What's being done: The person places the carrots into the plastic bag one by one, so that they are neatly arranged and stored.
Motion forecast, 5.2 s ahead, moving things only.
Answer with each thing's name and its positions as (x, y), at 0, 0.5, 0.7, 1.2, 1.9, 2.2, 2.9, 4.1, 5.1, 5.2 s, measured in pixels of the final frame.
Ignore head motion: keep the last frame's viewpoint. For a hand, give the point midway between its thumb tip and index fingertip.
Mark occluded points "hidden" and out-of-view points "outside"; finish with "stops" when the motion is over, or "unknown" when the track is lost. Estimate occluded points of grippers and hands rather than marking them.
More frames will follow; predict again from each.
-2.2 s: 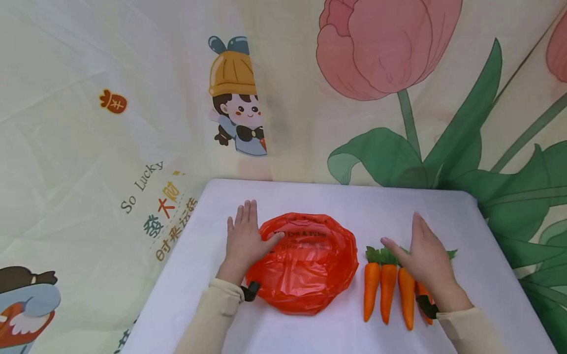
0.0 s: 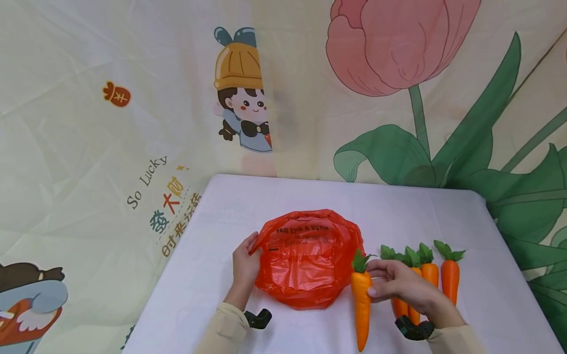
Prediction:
orange toy carrot: (361, 300) (318, 251) (308, 243) (292, 254) (282, 255) stops
orange toy carrot: (399, 304) (399, 304) (399, 304) (399, 304) (399, 304) (399, 304) (399, 304) (396, 291) (393, 293) (392, 294)
right hand: (346, 273) (312, 237) (304, 230) (286, 239) (277, 244) (273, 247) (325, 247) (377, 269) (371, 277) (369, 278)

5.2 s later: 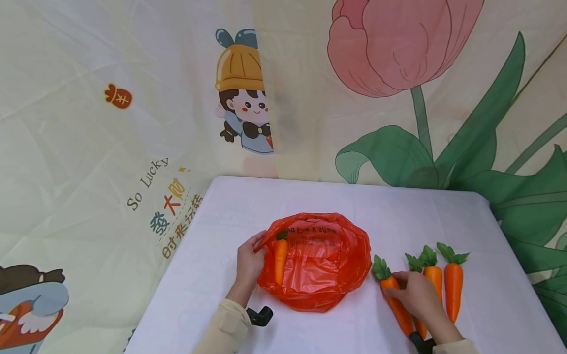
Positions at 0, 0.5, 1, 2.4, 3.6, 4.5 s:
orange toy carrot: (395, 299) (386, 316) (362, 311) (299, 256) (294, 260) (294, 260)
right hand: (371, 282) (365, 291) (347, 284) (294, 241) (288, 244) (348, 243)

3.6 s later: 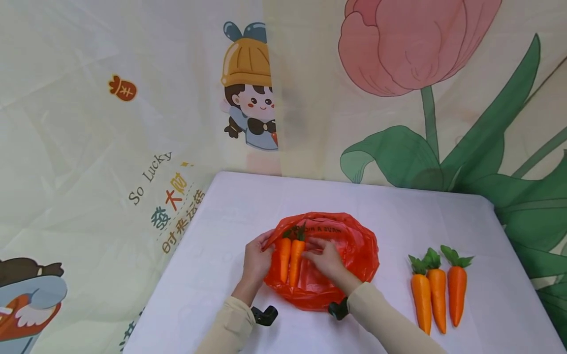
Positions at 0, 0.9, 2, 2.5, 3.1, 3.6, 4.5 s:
orange toy carrot: (422, 296) (422, 296) (424, 302) (418, 302) (412, 314) (385, 325) (319, 276)
right hand: (291, 242) (353, 243) (403, 279) (398, 288) (386, 298) (359, 307) (307, 257)

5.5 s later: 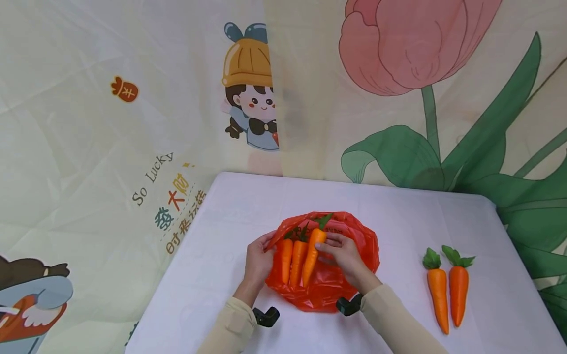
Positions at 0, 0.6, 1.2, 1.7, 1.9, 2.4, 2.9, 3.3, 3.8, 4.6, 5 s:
orange toy carrot: (438, 292) (438, 292) (438, 292) (438, 292) (438, 292) (438, 292) (438, 292) (441, 293) (429, 306) (368, 324) (340, 302)
right hand: (305, 236) (303, 243) (303, 246) (318, 254) (342, 257) (398, 256) (417, 262) (417, 276) (397, 290) (345, 298) (324, 277)

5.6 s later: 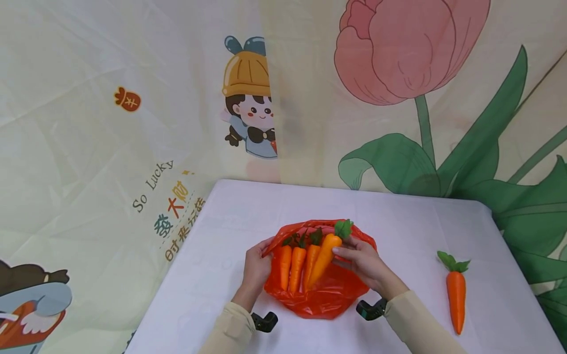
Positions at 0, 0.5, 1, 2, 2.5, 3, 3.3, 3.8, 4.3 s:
orange toy carrot: (326, 254) (326, 262) stops
right hand: (318, 238) (316, 248) (314, 253) (331, 260) (391, 266) (438, 260) (440, 269) (442, 278) (433, 288)

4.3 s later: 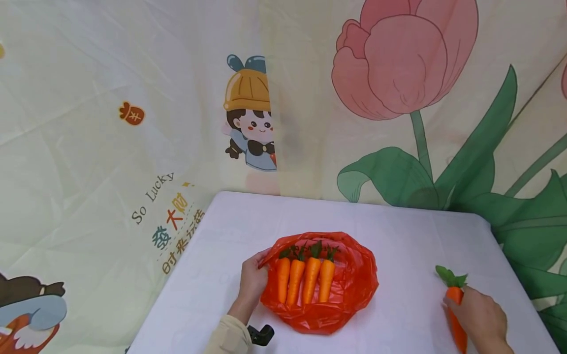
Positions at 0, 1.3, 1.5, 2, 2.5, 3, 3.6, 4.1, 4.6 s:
dark orange toy carrot: (455, 313) (386, 329) (372, 331) (333, 323) (319, 281) (328, 268) (336, 274) stops
right hand: (433, 303) (366, 314) (352, 315) (317, 304) (311, 262) (320, 253) (324, 261) (326, 265) (323, 270)

